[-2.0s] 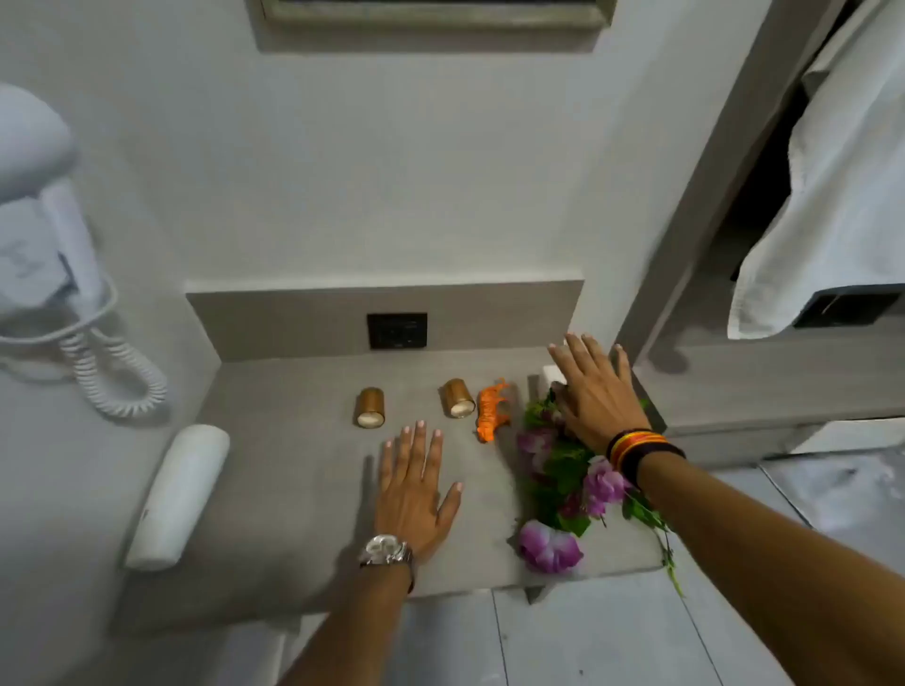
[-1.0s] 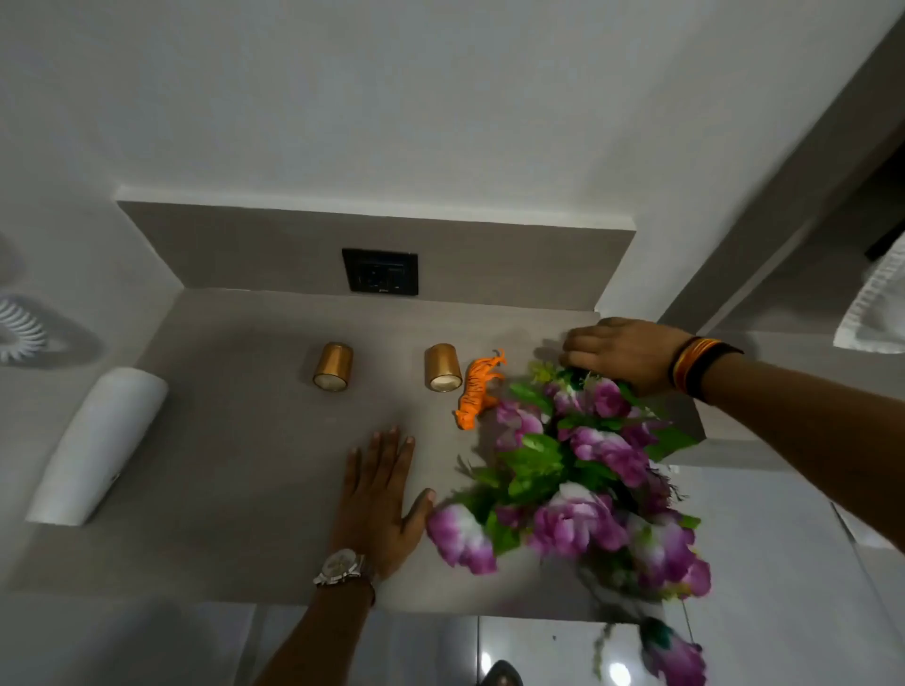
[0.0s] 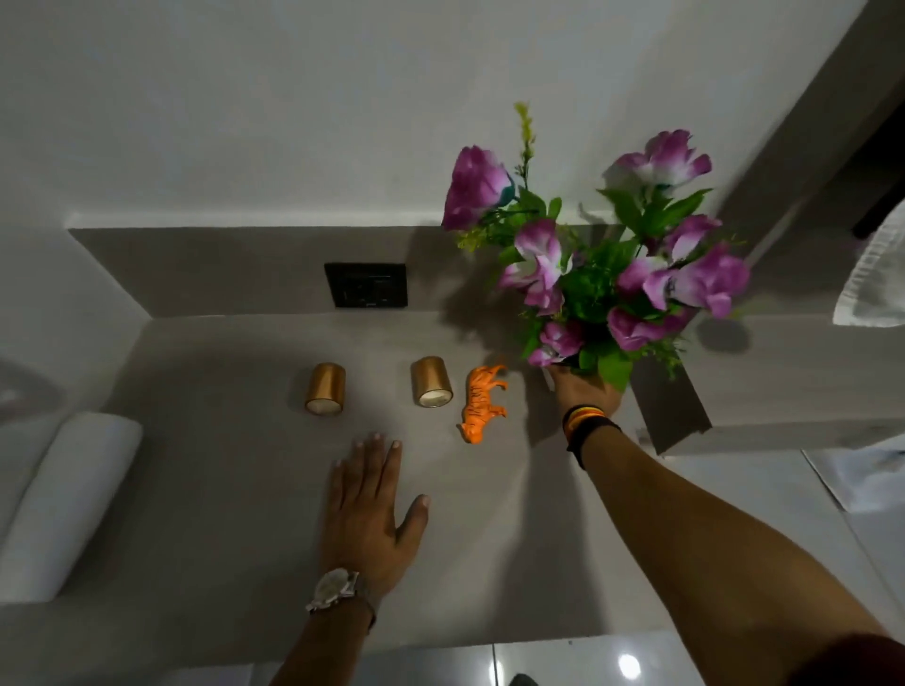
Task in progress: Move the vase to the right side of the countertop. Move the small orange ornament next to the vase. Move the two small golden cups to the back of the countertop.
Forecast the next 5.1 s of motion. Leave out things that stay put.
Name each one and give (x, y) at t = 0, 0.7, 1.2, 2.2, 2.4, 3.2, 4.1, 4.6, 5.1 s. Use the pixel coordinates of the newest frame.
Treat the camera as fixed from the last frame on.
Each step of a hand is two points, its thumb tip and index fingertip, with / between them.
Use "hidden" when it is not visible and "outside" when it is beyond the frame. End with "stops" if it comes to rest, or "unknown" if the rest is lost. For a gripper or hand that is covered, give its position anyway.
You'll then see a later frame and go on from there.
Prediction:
small orange tiger figurine: (481, 403) (481, 403) (481, 395) (498, 362) stops
small golden candle cup: (431, 380) (431, 380) (431, 380) (431, 380) (431, 380) (431, 380) (419, 321) stops
left hand: (419, 498)/(393, 444) (421, 498)/(394, 443) (394, 496)/(371, 448) (366, 504)/(345, 454) (365, 504)/(344, 454) (365, 503)/(344, 455) (368, 503)/(342, 452) (350, 492)/(316, 447) (342, 392)/(316, 395)
right hand: (549, 360)/(580, 359) (557, 347)/(591, 348) (454, 427)/(491, 409) (505, 387)/(505, 389) (507, 392)/(508, 400) (414, 411)/(455, 384) (394, 339)/(428, 310) (378, 456)/(403, 410) (377, 453)/(403, 408)

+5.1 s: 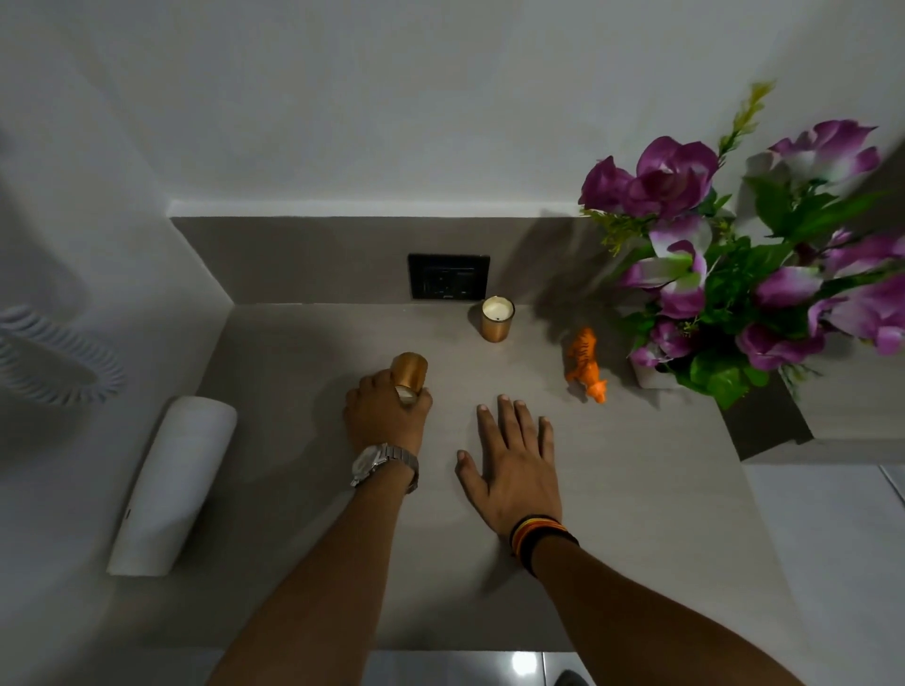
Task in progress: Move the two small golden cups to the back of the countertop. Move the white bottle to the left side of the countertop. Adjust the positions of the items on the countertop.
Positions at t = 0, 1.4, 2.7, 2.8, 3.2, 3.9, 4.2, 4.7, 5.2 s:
small golden candle cup: (409, 376) (401, 317) stops
white bottle with flower logo: (172, 485) (179, 485) (237, 302) (238, 306) (214, 285) stops
left hand: (425, 386)/(397, 388) (217, 541)/(149, 533) (302, 318)/(229, 333) (309, 329)/(238, 349) (266, 323)/(212, 325) (381, 421)/(353, 386) (420, 474)/(392, 427) (420, 465)/(391, 421) (408, 424)/(379, 391)
right hand: (464, 450)/(486, 405) (466, 454)/(489, 410) (463, 449)/(485, 405) (462, 449)/(485, 406) (462, 450)/(484, 407) (463, 449)/(485, 405) (463, 451)/(486, 406) (490, 400)/(517, 377) (487, 331)/(507, 321)

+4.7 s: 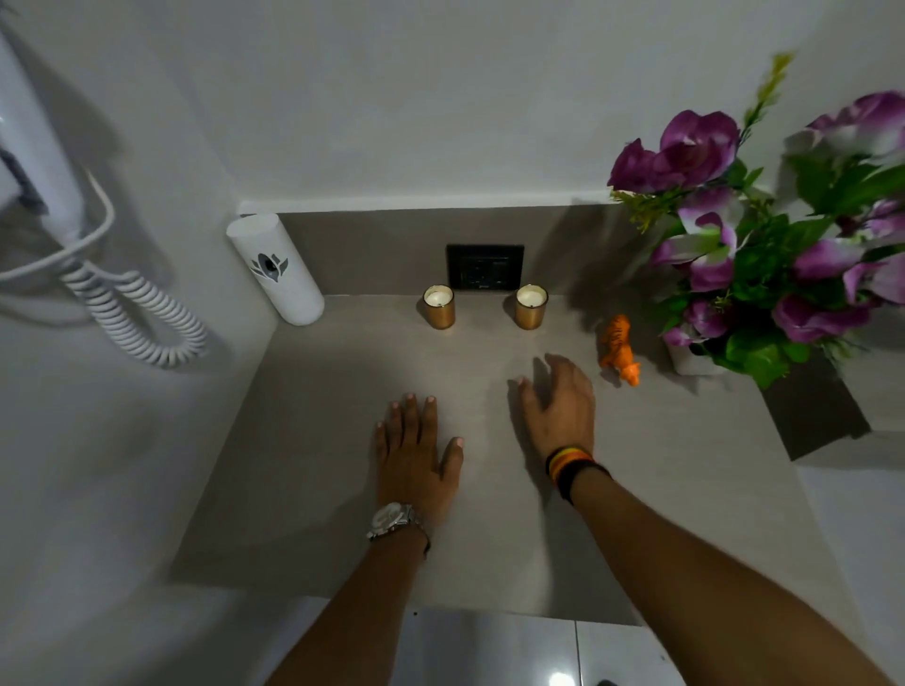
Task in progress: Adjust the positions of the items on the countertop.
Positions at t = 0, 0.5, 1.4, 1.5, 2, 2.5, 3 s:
left hand: (455, 440)/(428, 400) (445, 403)/(417, 373) (460, 362)/(431, 349) (470, 403)/(446, 378) (484, 448)/(463, 410) stops
right hand: (522, 380)/(550, 360) (521, 317)/(541, 309) (516, 377)/(524, 359) (532, 389)/(534, 381) (681, 350)/(712, 347) (671, 362)/(708, 374) (620, 338)/(629, 360)

